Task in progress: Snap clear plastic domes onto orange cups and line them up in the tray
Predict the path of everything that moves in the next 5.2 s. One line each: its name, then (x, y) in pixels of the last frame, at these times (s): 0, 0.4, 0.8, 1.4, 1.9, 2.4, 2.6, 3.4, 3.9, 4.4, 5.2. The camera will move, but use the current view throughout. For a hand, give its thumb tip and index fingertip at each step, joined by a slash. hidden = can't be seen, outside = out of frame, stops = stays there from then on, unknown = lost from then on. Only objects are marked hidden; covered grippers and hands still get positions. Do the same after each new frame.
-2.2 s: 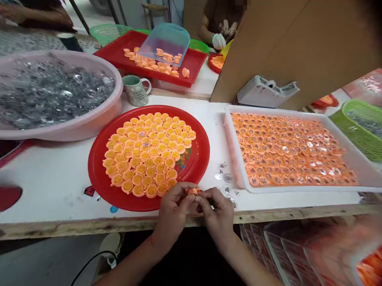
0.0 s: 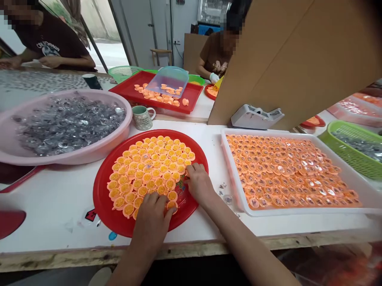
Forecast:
orange plastic cup: hidden hidden (246, 167) (255, 179) hidden hidden hidden hidden hidden hidden hidden
orange plastic cup: (172, 206) (172, 206) (172, 206) (176, 204) (176, 201) (179, 210) (180, 208) (188, 210) (185, 210) (196, 218) (195, 216)
clear plastic dome: hidden hidden hidden hidden hidden hidden (212, 217) (199, 221) (197, 222) (196, 216) (194, 213)
left hand: (172, 205)/(169, 207) (172, 207)/(170, 206) (173, 203)/(170, 203) (177, 204)/(173, 202) (178, 203)/(174, 200) (180, 213)/(178, 210) (183, 215)/(183, 205) (190, 215)/(190, 204) (186, 214)/(187, 203) (196, 221)/(207, 211) (197, 222)/(201, 215)
right hand: (190, 177)/(187, 174) (187, 176)/(188, 173) (239, 172)/(238, 170) (257, 180)/(255, 182) (238, 211)/(231, 213) (223, 215)/(214, 209) (212, 214)/(210, 208) (200, 216)/(203, 213) (199, 217)/(202, 214) (198, 218)/(201, 211) (202, 222)/(202, 225)

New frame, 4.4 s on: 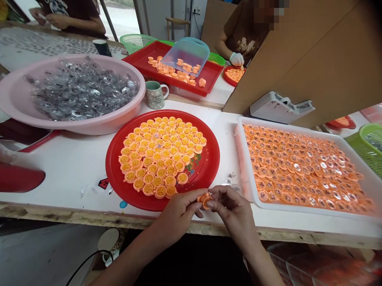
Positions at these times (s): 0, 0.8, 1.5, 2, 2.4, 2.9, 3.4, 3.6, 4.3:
orange plastic cup: (205, 200) (204, 198) (238, 177) (284, 172) hidden hidden hidden hidden hidden
orange plastic cup: (183, 179) (183, 179) (183, 179) (183, 179) (184, 179) (185, 180) (191, 185) (188, 182) (190, 185)
clear plastic dome: (206, 198) (204, 194) (240, 174) (285, 170) hidden hidden hidden hidden hidden
clear plastic dome: hidden hidden hidden hidden hidden hidden hidden (223, 195) (217, 203)
left hand: (207, 202)/(217, 194) (208, 204)/(212, 198) (207, 190)/(204, 178) (183, 181)/(181, 177) unknown
right hand: (207, 201)/(210, 194) (211, 205)/(211, 207) (249, 178)/(247, 175) (282, 168)/(286, 171) (226, 168)/(220, 167) (225, 166)/(221, 167) (225, 179)/(219, 177) (230, 200)/(222, 195) (219, 203)/(217, 194)

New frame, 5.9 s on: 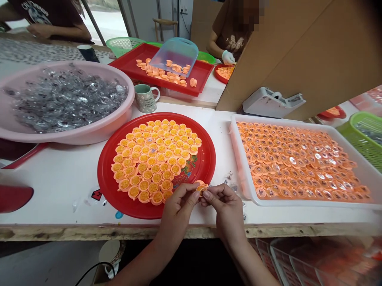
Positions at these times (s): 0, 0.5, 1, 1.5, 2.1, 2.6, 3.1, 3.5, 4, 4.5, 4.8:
orange plastic cup: (201, 188) (201, 188) (197, 190) (199, 195) (198, 191) (197, 187) (289, 167) (290, 167) hidden hidden hidden
orange plastic cup: hidden hidden hidden hidden hidden hidden hidden (183, 161) (191, 172) (193, 186) (192, 189)
clear plastic dome: (202, 188) (201, 185) (197, 187) (199, 191) (198, 188) (198, 185) (289, 165) (290, 165) hidden hidden hidden
clear plastic dome: hidden hidden hidden hidden hidden hidden (215, 201) (215, 201) (221, 201) (227, 203) (218, 197)
left hand: (201, 192)/(204, 187) (201, 195)/(206, 192) (200, 197)/(201, 186) (199, 199)/(203, 191) (198, 198)/(198, 186) (197, 192)/(193, 184) (192, 176)/(190, 173) (183, 164)/(181, 161) (189, 172)/(190, 171) (195, 188)/(193, 185) (196, 192)/(197, 187)
right hand: (204, 191)/(208, 194) (209, 195)/(201, 196) (206, 200)/(200, 200) (207, 203)/(204, 204) (203, 198)/(203, 190) (202, 195)/(199, 189) (294, 162)/(292, 167) (289, 162)/(289, 165) (214, 203)/(208, 202) (233, 202)/(226, 194) (223, 195)/(217, 189)

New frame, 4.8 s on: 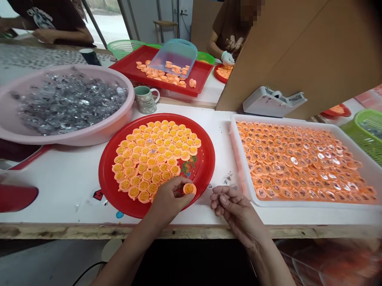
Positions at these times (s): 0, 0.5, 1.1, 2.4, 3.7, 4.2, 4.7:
orange plastic cup: (189, 189) (185, 191) (188, 194) (192, 196) (204, 182) hidden hidden
clear plastic dome: (215, 198) (204, 199) (196, 200) (193, 193) (204, 180) hidden hidden
left hand: (193, 193)/(194, 188) (191, 198)/(193, 190) (191, 201)/(194, 190) (198, 203)/(201, 193) (205, 187)/(200, 179) (175, 167)/(178, 170) (177, 174)/(182, 177)
right hand: (220, 196)/(214, 189) (205, 196)/(205, 193) (197, 196)/(199, 194) (199, 197)/(200, 199) (204, 190)/(204, 185) unknown

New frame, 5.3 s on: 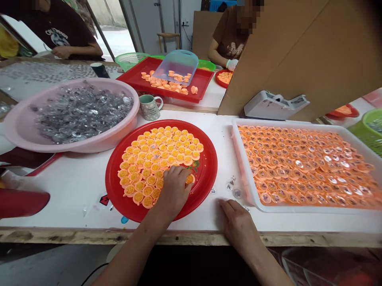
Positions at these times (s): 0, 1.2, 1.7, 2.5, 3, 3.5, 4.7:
orange plastic cup: (190, 180) (188, 196) (186, 195) (183, 194) (187, 199) (190, 205) (235, 196)
clear plastic dome: hidden hidden hidden (185, 191) (189, 195) (191, 200) (233, 193)
left hand: (189, 180)/(193, 180) (198, 206)/(195, 189) unknown

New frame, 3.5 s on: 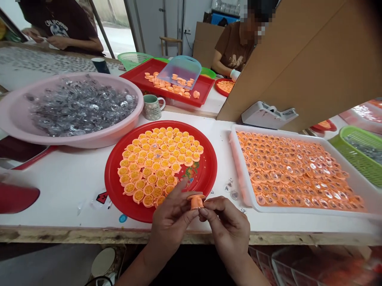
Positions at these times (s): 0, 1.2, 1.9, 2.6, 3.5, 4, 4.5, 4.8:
orange plastic cup: (196, 201) (238, 193) (232, 205) (224, 200) (311, 178) hidden hidden hidden
clear plastic dome: (196, 197) (238, 190) (232, 202) (224, 198) (312, 176) hidden hidden hidden
clear plastic dome: hidden hidden hidden hidden (222, 218) (222, 218) (222, 205) (221, 198)
left hand: (198, 209)/(199, 194) (231, 196)/(239, 188) (230, 203)/(231, 201) (226, 203)/(227, 199) unknown
right hand: (205, 209)/(204, 212) (246, 201)/(248, 196) (243, 213)/(237, 210) (234, 208)/(227, 208) (338, 171)/(335, 169) (252, 194)/(251, 189) (216, 193)/(210, 194) (223, 197)/(222, 202)

